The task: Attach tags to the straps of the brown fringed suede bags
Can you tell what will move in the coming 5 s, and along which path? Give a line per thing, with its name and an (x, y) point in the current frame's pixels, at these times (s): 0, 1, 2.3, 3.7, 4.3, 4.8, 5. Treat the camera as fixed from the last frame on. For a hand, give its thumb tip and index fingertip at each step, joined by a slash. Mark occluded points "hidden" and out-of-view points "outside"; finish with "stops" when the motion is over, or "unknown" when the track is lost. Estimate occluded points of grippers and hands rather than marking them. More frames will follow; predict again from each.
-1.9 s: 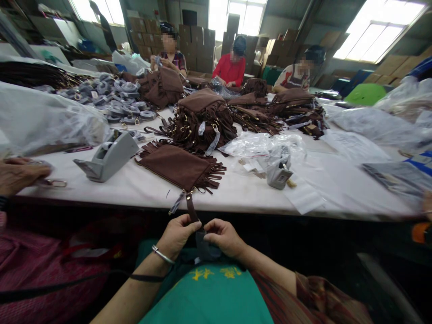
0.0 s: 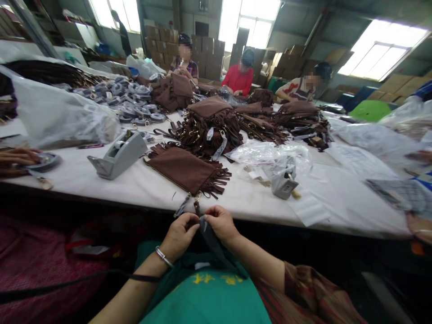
long translucent plastic sleeve: (213, 241) (210, 236) (211, 235) (198, 237) (227, 234) (224, 234) (221, 237)
left hand: (199, 224)/(199, 221) (199, 209)/(201, 212) (204, 216)/(206, 223) (206, 214)/(205, 213) (206, 205)/(207, 201) (202, 206)/(204, 208) (200, 207)/(203, 209)
right hand: (203, 217)/(205, 214) (201, 228)/(202, 226) (202, 211)/(203, 220) (206, 207)/(207, 211) (215, 220)/(211, 222) (213, 218)/(210, 224) (212, 222)/(209, 226)

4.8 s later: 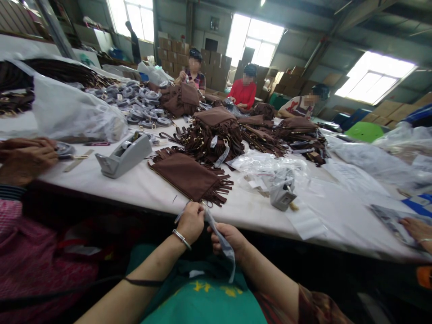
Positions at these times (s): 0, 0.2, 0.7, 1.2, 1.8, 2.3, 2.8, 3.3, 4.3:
long translucent plastic sleeve: (223, 241) (220, 243) (215, 243) (205, 248) (177, 253) (178, 251) (176, 255) (179, 252) (184, 252)
left hand: (202, 211)/(205, 213) (201, 212)/(204, 214) (199, 209)/(199, 212) (207, 226)/(206, 230) (195, 230)/(193, 235) (194, 234)/(194, 241) (190, 227)/(194, 234) (194, 227)/(193, 236) (198, 227)/(197, 237)
right hand: (213, 224)/(209, 230) (212, 228)/(208, 231) (208, 228)/(210, 229) (203, 215)/(206, 228) (194, 228)/(195, 227) (191, 230)/(192, 229) (191, 232)/(196, 229) (246, 203)/(242, 198) (200, 218)/(199, 219)

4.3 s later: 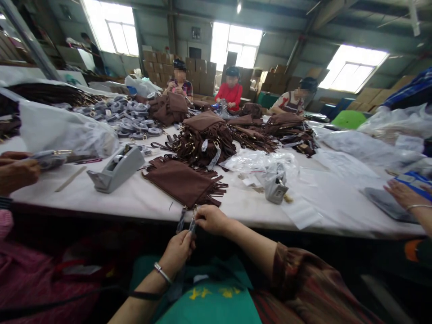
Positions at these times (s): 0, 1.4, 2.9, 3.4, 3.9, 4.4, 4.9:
long translucent plastic sleeve: (184, 257) (186, 246) (191, 222) (191, 223) (190, 224) (190, 230) (187, 228)
left hand: (196, 231)/(195, 240) (195, 228)/(196, 237) (196, 222)/(195, 228) unknown

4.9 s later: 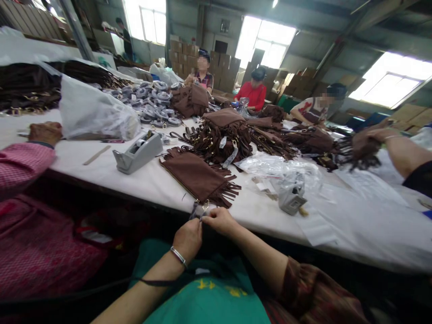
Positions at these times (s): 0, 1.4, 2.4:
long translucent plastic sleeve: (198, 221) (189, 248) (199, 250)
left hand: (200, 223)/(200, 230) (200, 218)/(203, 222) (214, 218)/(214, 227)
right hand: (203, 218)/(210, 224) (205, 218)/(203, 220) (211, 211)/(200, 215)

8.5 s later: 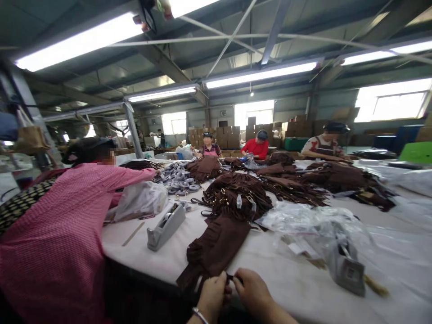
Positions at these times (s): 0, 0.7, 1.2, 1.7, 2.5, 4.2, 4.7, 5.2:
brown fringed suede bag: (217, 248) (227, 241) (228, 242) (225, 244) (227, 242) hidden (225, 246) (224, 248)
small translucent plastic sleeve: hidden hidden hidden hidden (299, 245) hidden (244, 290) (251, 310)
left hand: (227, 271)/(229, 285) (240, 281)/(241, 279) (243, 282)/(243, 276) (240, 283)/(242, 283) (243, 286)/(242, 283) unknown
right hand: (236, 278)/(235, 286) (275, 280)/(270, 276) (298, 255)/(295, 253) (304, 245)/(304, 243) (308, 243)/(304, 243) (377, 277)/(380, 284) (266, 286)/(269, 307) (248, 290)/(251, 298)

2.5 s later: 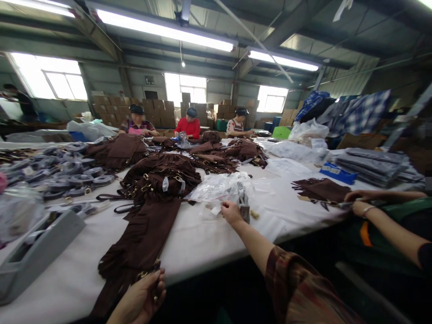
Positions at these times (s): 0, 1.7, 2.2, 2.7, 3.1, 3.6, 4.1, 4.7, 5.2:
small translucent plastic sleeve: (216, 210) hidden (165, 275) (171, 290) (171, 315) (178, 311) (162, 306) (159, 308) (179, 314)
right hand: (222, 206)/(220, 207) (255, 212)/(257, 215) (186, 260)/(189, 275) (169, 274)/(172, 278) (166, 299)/(169, 304) (175, 295)/(179, 303) (169, 311)/(162, 319) (167, 318)/outside (177, 302)/(178, 307)

